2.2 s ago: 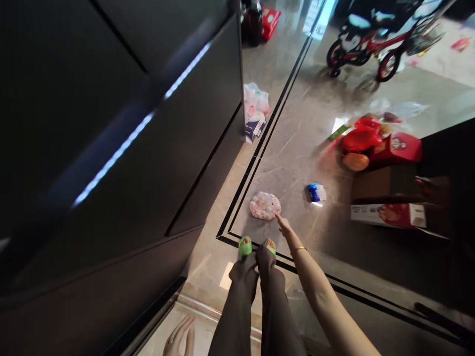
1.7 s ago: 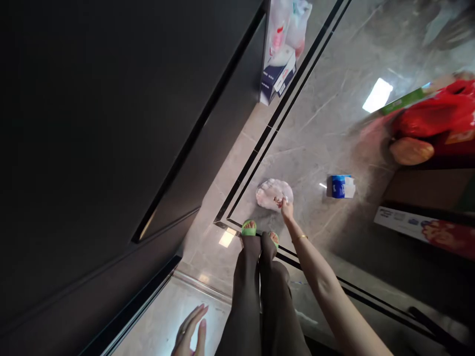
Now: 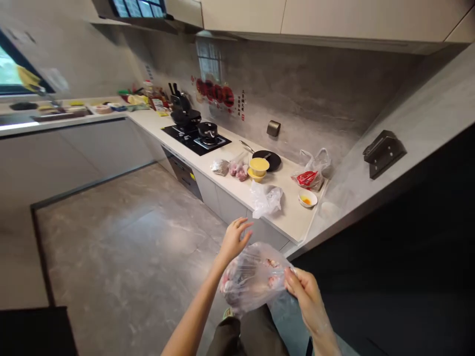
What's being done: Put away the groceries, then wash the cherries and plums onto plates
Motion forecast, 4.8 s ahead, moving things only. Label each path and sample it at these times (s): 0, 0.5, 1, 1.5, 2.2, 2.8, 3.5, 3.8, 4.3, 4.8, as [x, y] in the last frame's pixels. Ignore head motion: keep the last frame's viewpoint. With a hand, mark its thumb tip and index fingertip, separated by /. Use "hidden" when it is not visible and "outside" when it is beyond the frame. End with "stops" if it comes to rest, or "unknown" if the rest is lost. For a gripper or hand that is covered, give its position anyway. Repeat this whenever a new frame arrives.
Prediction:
clear plastic bag of garlic: [254, 278] [277, 217] [286, 201] [284, 199] [288, 205] [288, 209] hidden hidden hidden hidden
white plastic bag with dark contents: [266, 200] [262, 195] [256, 188] [257, 178] [260, 179] [260, 179] hidden hidden hidden hidden
left hand: [251, 231]/[254, 225] [263, 203]/[269, 196] [253, 190]/[258, 186] [264, 193]/[268, 185] [280, 175]/[280, 181] [280, 182]/[281, 182] outside outside unknown
right hand: [286, 270]/[295, 292] [293, 190]/[294, 205] [304, 175]/[303, 186] [299, 176]/[294, 184] [314, 196]/[314, 199] [310, 196]/[316, 198] unknown

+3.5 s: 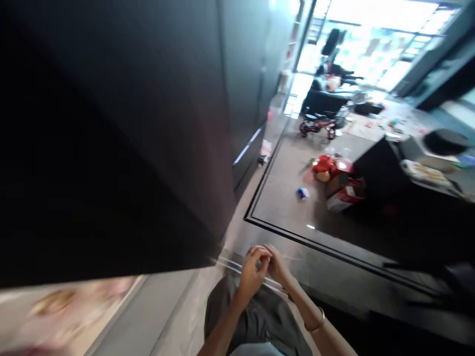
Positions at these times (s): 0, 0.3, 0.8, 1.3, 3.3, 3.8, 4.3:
red plastic bag of stalk vegetables: [322, 164] [322, 164] [322, 164] [322, 164] [332, 156] [337, 144] [337, 141]
left hand: [265, 257]/[272, 258] [290, 213]/[289, 215] [312, 156]/[311, 158] [328, 135]/[327, 138] [341, 145]/[340, 146] [348, 133]/[347, 135] [336, 123]/[340, 130]

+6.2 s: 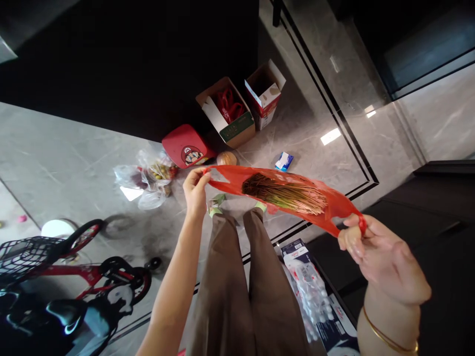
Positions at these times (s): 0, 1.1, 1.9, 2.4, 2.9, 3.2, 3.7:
red plastic bag of stalk vegetables: [284, 194] [284, 183] [259, 158] [252, 151] stops
small green and orange carton: [213, 202] [213, 202] [213, 202] [213, 202] [212, 200] [211, 199] [183, 182]
left hand: [210, 174]/[209, 171] [288, 214]/[286, 192] [238, 207]/[242, 203] [210, 214]/[209, 213] [187, 227]/[189, 224] [186, 229]/[188, 226] [172, 207]/[168, 201]
right hand: [403, 243]/[351, 226] [330, 203]/[317, 204] unknown

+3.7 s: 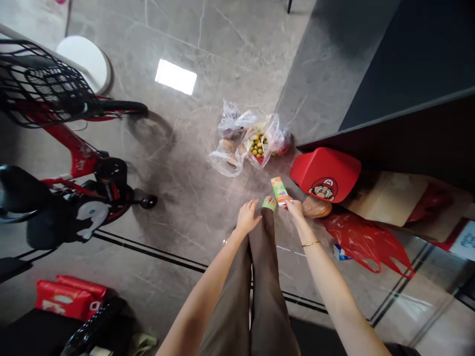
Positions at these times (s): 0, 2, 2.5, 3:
small green and orange carton: [280, 192] [270, 180] stops
left hand: [259, 217]/[259, 203] [253, 141]/[258, 130] [258, 146]/[264, 145] [256, 147]/[265, 145]
right hand: [284, 202]/[283, 207] [274, 145]/[272, 141] [269, 132]/[269, 129] [290, 141]/[290, 140]

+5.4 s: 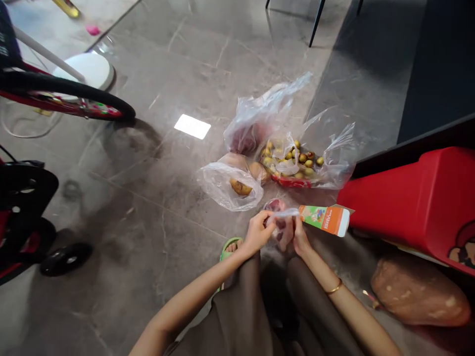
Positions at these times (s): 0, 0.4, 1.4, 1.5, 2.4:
left hand: [275, 223]/[278, 221] [288, 245]/[296, 230] [256, 230]/[254, 211] [258, 222]/[254, 209] [266, 222]/[263, 217]

